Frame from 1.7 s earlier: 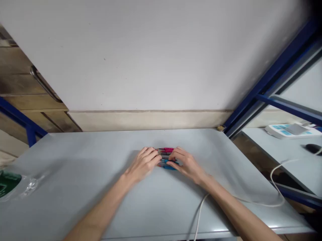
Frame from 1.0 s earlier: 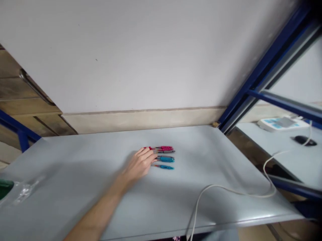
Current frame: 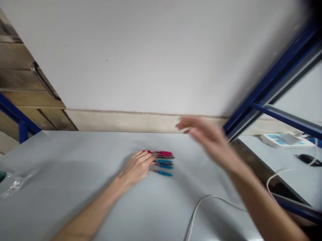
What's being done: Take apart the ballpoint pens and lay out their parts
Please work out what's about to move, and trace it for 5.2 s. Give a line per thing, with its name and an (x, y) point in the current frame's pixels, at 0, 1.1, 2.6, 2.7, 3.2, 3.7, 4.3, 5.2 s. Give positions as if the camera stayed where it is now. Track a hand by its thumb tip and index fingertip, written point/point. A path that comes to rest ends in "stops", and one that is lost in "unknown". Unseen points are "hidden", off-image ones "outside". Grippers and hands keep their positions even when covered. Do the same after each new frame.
clear pen barrel with pink clip: hidden hidden (147, 161) (147, 164) (147, 189) (147, 192) (149, 190) (147, 189)
black ink refill: hidden hidden hidden hidden (172, 177) (165, 197) (163, 193) (156, 192)
blue pen grip section: hidden hidden hidden hidden (174, 164) (162, 189) (166, 177) hidden
left hand: (154, 161)/(155, 162) (145, 165)/(149, 167) (152, 158)/(152, 162) (154, 160)/(154, 166) (155, 171)/(154, 172) (152, 171)/(152, 175) (152, 171)/(151, 173) (151, 156)/(154, 147)
right hand: (177, 140)/(172, 132) (159, 161)/(159, 164) (161, 167)/(160, 172) (159, 168)/(157, 173) (166, 159)/(169, 168) (160, 193)/(165, 195) (158, 177)/(162, 184) (161, 171)/(164, 176)

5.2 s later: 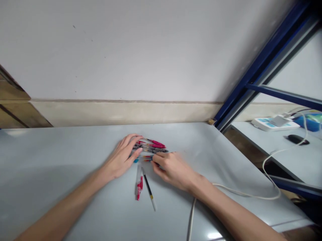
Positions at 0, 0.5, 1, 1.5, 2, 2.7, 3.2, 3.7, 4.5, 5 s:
blue pen grip section: hidden hidden hidden (157, 172) (157, 170) (154, 175) (153, 178) hidden hidden hidden
left hand: (141, 149)/(144, 138) (149, 154)/(154, 145) (145, 155)/(151, 148) (127, 169)/(134, 178) (130, 174)/(139, 180) (131, 178)/(136, 189) (127, 168)/(134, 176) (131, 172)/(139, 181) (124, 172)/(128, 179) (126, 174)/(131, 182)
right hand: (153, 164)/(157, 169) (151, 164)/(151, 166) (153, 162)/(148, 166) (143, 171)/(148, 175) (145, 173)/(151, 171) (149, 169)/(148, 173) (151, 172)/(153, 178) (145, 169)/(143, 176) (140, 168)/(141, 173) (144, 183)/(143, 192)

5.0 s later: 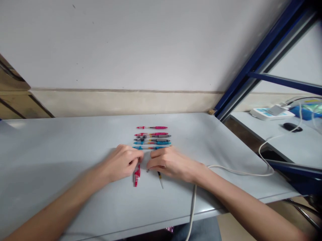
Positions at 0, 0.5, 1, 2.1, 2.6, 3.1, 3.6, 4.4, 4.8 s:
clear pen barrel with blue clip: (142, 143) (146, 143) (148, 134) (145, 143) (146, 143) (143, 139) (136, 137) stops
blue pen grip section: (163, 143) (161, 138) (159, 134) (161, 142) (162, 141) (165, 138) hidden hidden (166, 147)
red ink refill: hidden hidden hidden hidden hidden (152, 139) (147, 134) (148, 134) (150, 135)
left hand: (133, 157)/(137, 164) (134, 147)/(144, 149) (144, 133)/(145, 134) (135, 147)/(143, 148) (144, 143)/(140, 149) (137, 141)/(144, 144) (135, 138)/(138, 143) (137, 139)/(140, 143) (139, 138)/(140, 144)
right hand: (151, 164)/(150, 172) (161, 148)/(160, 149) (159, 135)/(157, 141) (153, 144)/(151, 142) (163, 141)/(154, 143) (162, 136)/(158, 141) (151, 154)/(148, 158) (148, 164)/(148, 167) (164, 148)/(162, 152)

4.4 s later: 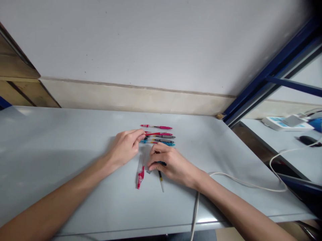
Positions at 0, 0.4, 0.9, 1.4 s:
clear pen barrel with blue clip: (141, 135) (142, 136) (143, 137) (148, 138)
blue pen grip section: hidden (171, 148) (172, 153) (171, 169)
red ink refill: (152, 133) (154, 134) (155, 134) (160, 135)
left hand: (140, 137)/(143, 141) (142, 137)/(143, 142) (144, 136)/(144, 143) (150, 140)/(153, 141)
right hand: (150, 164)/(149, 168) (167, 149)/(165, 153) (164, 152)/(168, 156) (171, 128)/(169, 136)

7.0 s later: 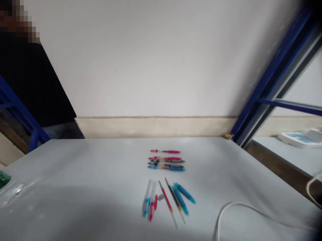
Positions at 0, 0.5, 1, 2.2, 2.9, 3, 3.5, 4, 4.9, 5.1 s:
clear pen barrel with blue clip: (156, 167) (156, 167) (156, 167) (158, 161) (157, 164) (158, 163) (154, 167) (154, 162) (146, 162) (148, 162)
blue pen grip section: (177, 169) (177, 169) (177, 169) (171, 161) (170, 164) (173, 162) (176, 164) (175, 163) (183, 164) (183, 175)
red ink refill: hidden hidden hidden hidden hidden hidden (165, 164) (165, 164) (159, 158) (160, 158)

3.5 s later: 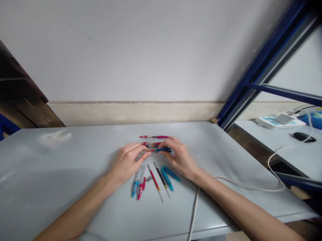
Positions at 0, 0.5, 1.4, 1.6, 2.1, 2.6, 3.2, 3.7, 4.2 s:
clear pen barrel with blue clip: (142, 153) (143, 148) (135, 148) (137, 149) (139, 150) (140, 150) (137, 149) (138, 150) (144, 151)
blue pen grip section: (164, 150) (162, 149) (170, 150) (169, 160) (164, 167) (162, 169) (175, 147) (174, 171) (174, 174)
red ink refill: (152, 151) (152, 150) (146, 145) (148, 145) (150, 146) (150, 146) (153, 145) (153, 146) (156, 148)
left hand: (149, 152)/(147, 154) (145, 151)/(148, 151) (138, 146)/(139, 152) (140, 147)/(140, 153) (142, 148)/(142, 155) (142, 149)/(142, 157) (142, 149)/(143, 155) (143, 149)/(143, 156) (149, 152)/(153, 156)
right hand: (162, 151)/(160, 151) (166, 152)/(153, 149) (162, 147)/(163, 153) (156, 159)/(166, 168) (149, 172)/(155, 173) (148, 173)/(149, 175) (164, 144)/(162, 148) (167, 160)/(170, 165) (162, 144)/(159, 147)

